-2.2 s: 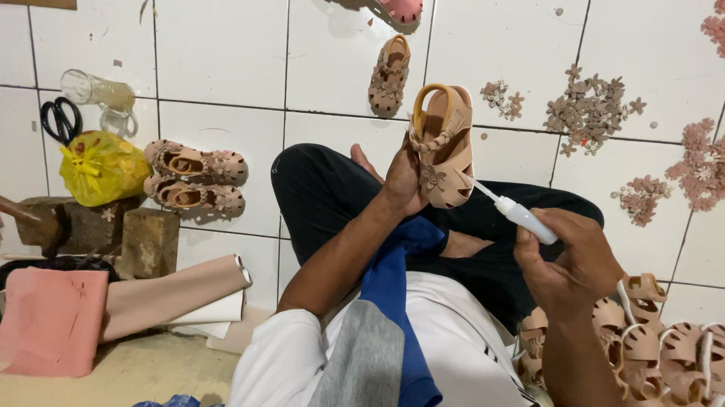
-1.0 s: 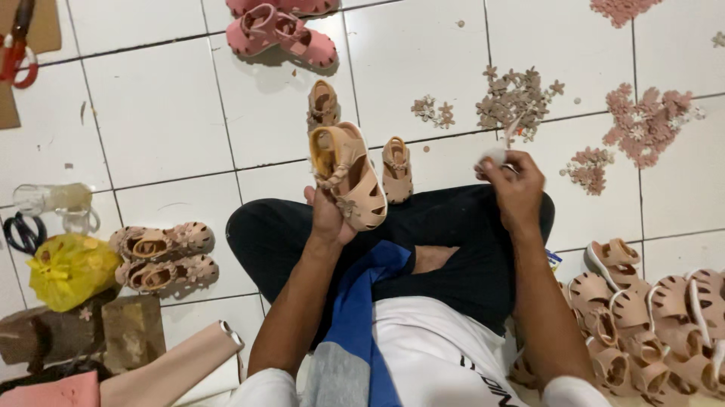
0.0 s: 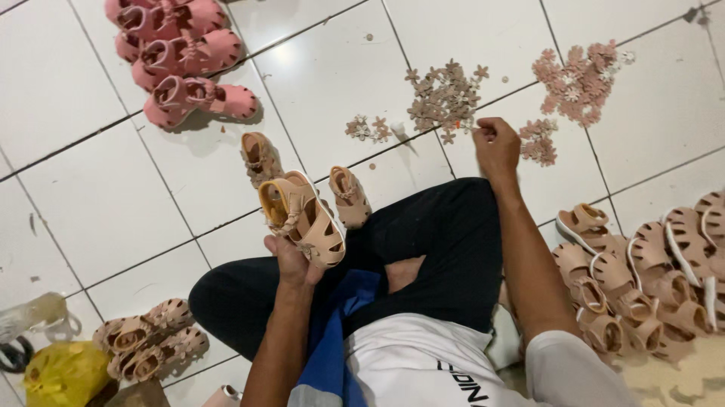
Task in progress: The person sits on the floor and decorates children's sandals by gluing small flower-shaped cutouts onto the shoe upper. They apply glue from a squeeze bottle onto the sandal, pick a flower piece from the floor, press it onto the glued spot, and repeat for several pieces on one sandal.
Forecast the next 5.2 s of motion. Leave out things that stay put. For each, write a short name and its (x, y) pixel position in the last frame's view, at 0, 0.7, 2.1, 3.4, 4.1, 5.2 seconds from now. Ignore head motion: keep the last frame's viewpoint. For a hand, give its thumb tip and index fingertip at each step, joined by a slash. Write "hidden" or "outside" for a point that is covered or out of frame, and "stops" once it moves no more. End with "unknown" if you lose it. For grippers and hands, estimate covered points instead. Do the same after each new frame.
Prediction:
beige child's sandal: (302, 219) (383, 190) (373, 211) (373, 215) (371, 217) (387, 241)
small pink flower cutout: hidden hidden (493, 208) (390, 245) (391, 247) (391, 273)
left hand: (279, 218)/(304, 202) (373, 183)/(393, 176) (352, 200)/(379, 190) (341, 201)/(366, 188) (332, 205)/(365, 190) (366, 205)/(392, 210)
right hand: (474, 125)/(479, 117) (555, 154)/(565, 148) (503, 212)/(498, 211) (400, 243)/(404, 248) (394, 242)/(401, 247) (396, 274)/(395, 273)

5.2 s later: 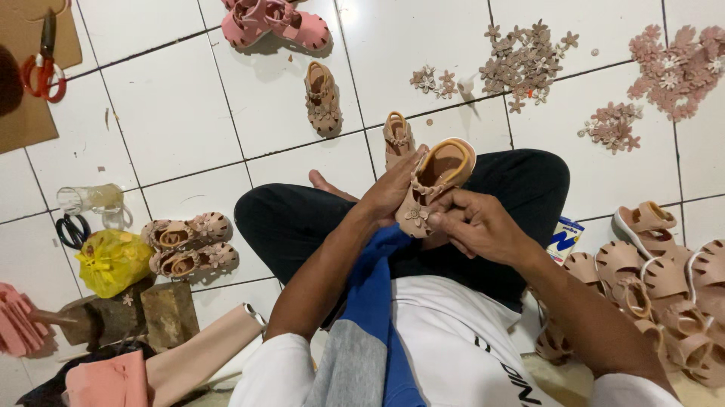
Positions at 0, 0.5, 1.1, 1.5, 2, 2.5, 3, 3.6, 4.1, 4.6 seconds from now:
beige child's sandal: (434, 188) (429, 197) (412, 197) (390, 147) (370, 130) (384, 137) stops
white glue squeeze bottle: (466, 87) (466, 87) (466, 87) (466, 87) (468, 86) (438, 153) (479, 163) (454, 174) stops
small pink flower cutout: (432, 219) (427, 227) (416, 224) (410, 165) (396, 118) (419, 128) (411, 122) hidden hidden hidden
left hand: (421, 147)/(444, 162) (417, 159)/(441, 171) (392, 166)/(422, 174) (358, 146)/(386, 138) (353, 150)/(356, 122) (372, 168)/(362, 124) stops
right hand: (437, 219)/(435, 221) (433, 228)/(430, 229) (425, 228)/(416, 221) (471, 112)/(486, 96) (455, 87)/(469, 82) (442, 157)/(427, 150) (482, 174)/(479, 155) (469, 180)/(474, 159) (468, 179)/(472, 161) (474, 176)/(482, 164)

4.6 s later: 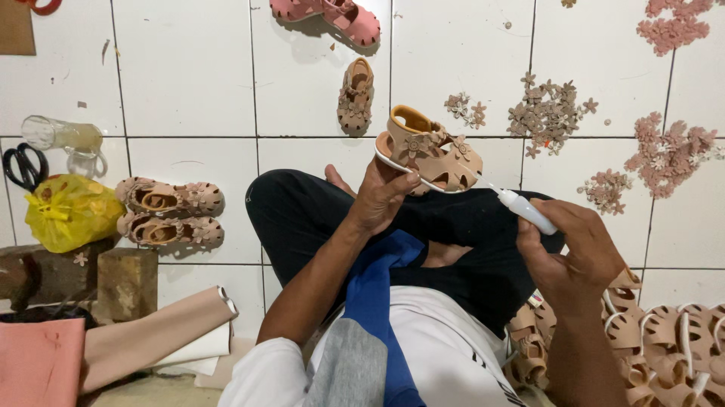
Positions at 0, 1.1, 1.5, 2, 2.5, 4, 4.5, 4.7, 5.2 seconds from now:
beige child's sandal: (428, 151) (426, 151) (414, 150) (413, 143) (459, 157) (425, 143) (438, 146) (445, 152) (457, 154)
white glue squeeze bottle: (524, 210) (524, 204) (521, 134) (498, 90) stops
beige flower cutout: hidden hidden hidden hidden hidden hidden (541, 131) (544, 144) (551, 148)
left hand: (416, 179)/(409, 135) (411, 178)/(404, 135) (401, 170)/(399, 137) (400, 162)/(399, 140) (445, 174)/(447, 153) (411, 158)/(415, 137) (421, 163)/(424, 139) (431, 168)/(434, 141) (441, 172)/(441, 139)
right hand: (523, 213)/(536, 204) (523, 212)/(537, 198) (510, 142)/(520, 136) (492, 91)/(500, 91) (595, 182)/(595, 182) (516, 104)/(522, 101) (545, 122)/(549, 115) (560, 130)/(560, 129) (562, 148)/(558, 143)

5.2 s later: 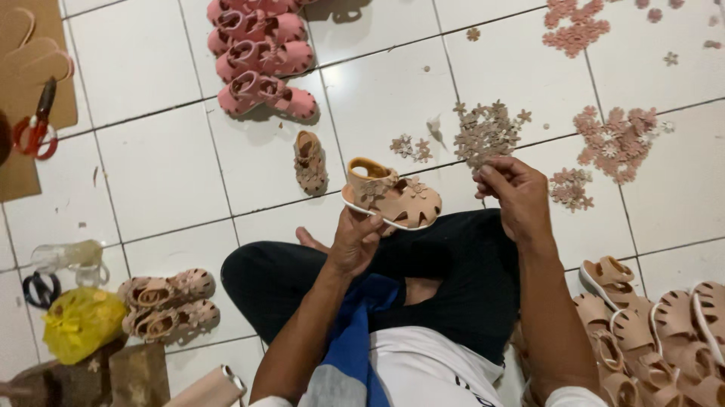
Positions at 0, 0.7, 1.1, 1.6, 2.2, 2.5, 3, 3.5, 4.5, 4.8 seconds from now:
beige child's sandal: (392, 197) (382, 202) (381, 205) (384, 206) (391, 207) (398, 207) (401, 214) (405, 218) (392, 199) (390, 197)
beige flower cutout: (478, 171) (401, 215) (404, 217) (408, 219) (396, 230) (392, 232) (390, 239) (393, 242) (386, 211) (378, 218)
left hand: (377, 218)/(378, 186) (379, 231)/(365, 187) (380, 233)/(366, 189) (384, 237)/(369, 193) (365, 203)/(389, 185) (376, 196)/(399, 199) (382, 201)/(405, 204) (385, 204)/(405, 211) (363, 189)/(390, 186) (360, 191)/(387, 189)
right hand: (487, 169)/(483, 164) (414, 217)/(419, 216) (417, 215)/(420, 218) (414, 217)/(425, 223) (419, 215)/(417, 189) (399, 228)/(400, 220) (393, 237)/(398, 239) (393, 241)/(399, 245) (406, 219)/(409, 199) (389, 229)/(387, 212)

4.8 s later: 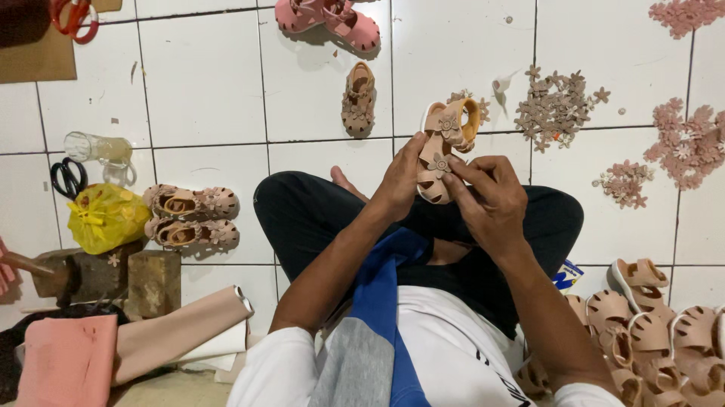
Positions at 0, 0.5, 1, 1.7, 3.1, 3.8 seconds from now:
beige child's sandal: (445, 150) (420, 144) (407, 132) (419, 143) (429, 119) (435, 119)
white glue squeeze bottle: (501, 85) (501, 85) (501, 85) (501, 85) (537, 134) (503, 165)
small pink flower cutout: hidden (435, 163) (434, 121) hidden hidden (450, 92)
beige flower cutout: (438, 165) (415, 160) (418, 143) (429, 146) (455, 115) (458, 111)
left hand: (417, 137)/(442, 141) (397, 133)/(421, 132) (385, 145)/(385, 107) (394, 132)/(406, 113) (407, 138)/(400, 117) (415, 144)/(405, 124)
right hand: (446, 179)/(451, 160) (472, 161)/(477, 158) (495, 94)/(506, 86) (450, 157)/(442, 137) (535, 139)/(539, 129) (504, 169)/(516, 159)

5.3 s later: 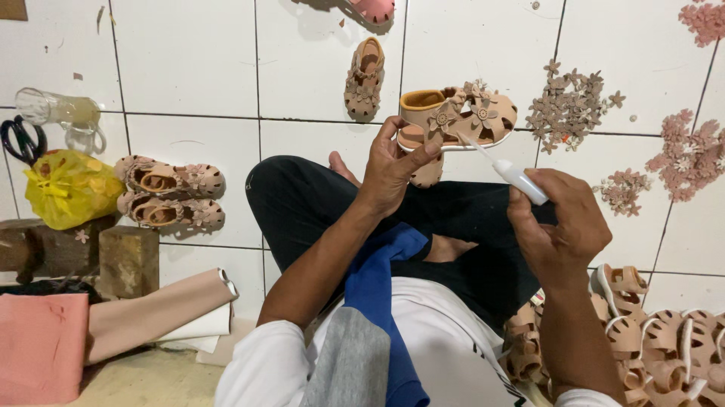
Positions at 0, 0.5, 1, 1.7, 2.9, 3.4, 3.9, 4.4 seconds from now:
beige child's sandal: (455, 118) (452, 117) (406, 94) (407, 97) (580, 162) (573, 163) (560, 163) (558, 165)
white glue squeeze bottle: (519, 181) (523, 180) (528, 92) (508, 71) stops
small pink flower cutout: (475, 88) (476, 86) (426, 66) (428, 72) hidden hidden hidden hidden
beige flower cutout: (483, 114) (478, 112) (424, 85) (424, 89) (596, 165) (597, 166) (591, 166) (590, 168)
small pink flower cutout: hidden hidden hidden hidden (649, 211) (593, 197) (571, 181) (563, 180)
left hand: (433, 146)/(421, 125) (427, 143)/(417, 120) (387, 116)/(377, 86) (388, 117)/(384, 91) (564, 168)/(557, 140) (547, 179)/(537, 146) (533, 187)/(522, 151) (534, 195)/(521, 154)
right hand: (519, 184)/(534, 174) (525, 185)/(539, 176) (516, 91)/(526, 93) (535, 110)/(539, 107) (652, 214)/(649, 215) (603, 207)/(600, 206) (572, 190)/(569, 193) (567, 186)/(564, 193)

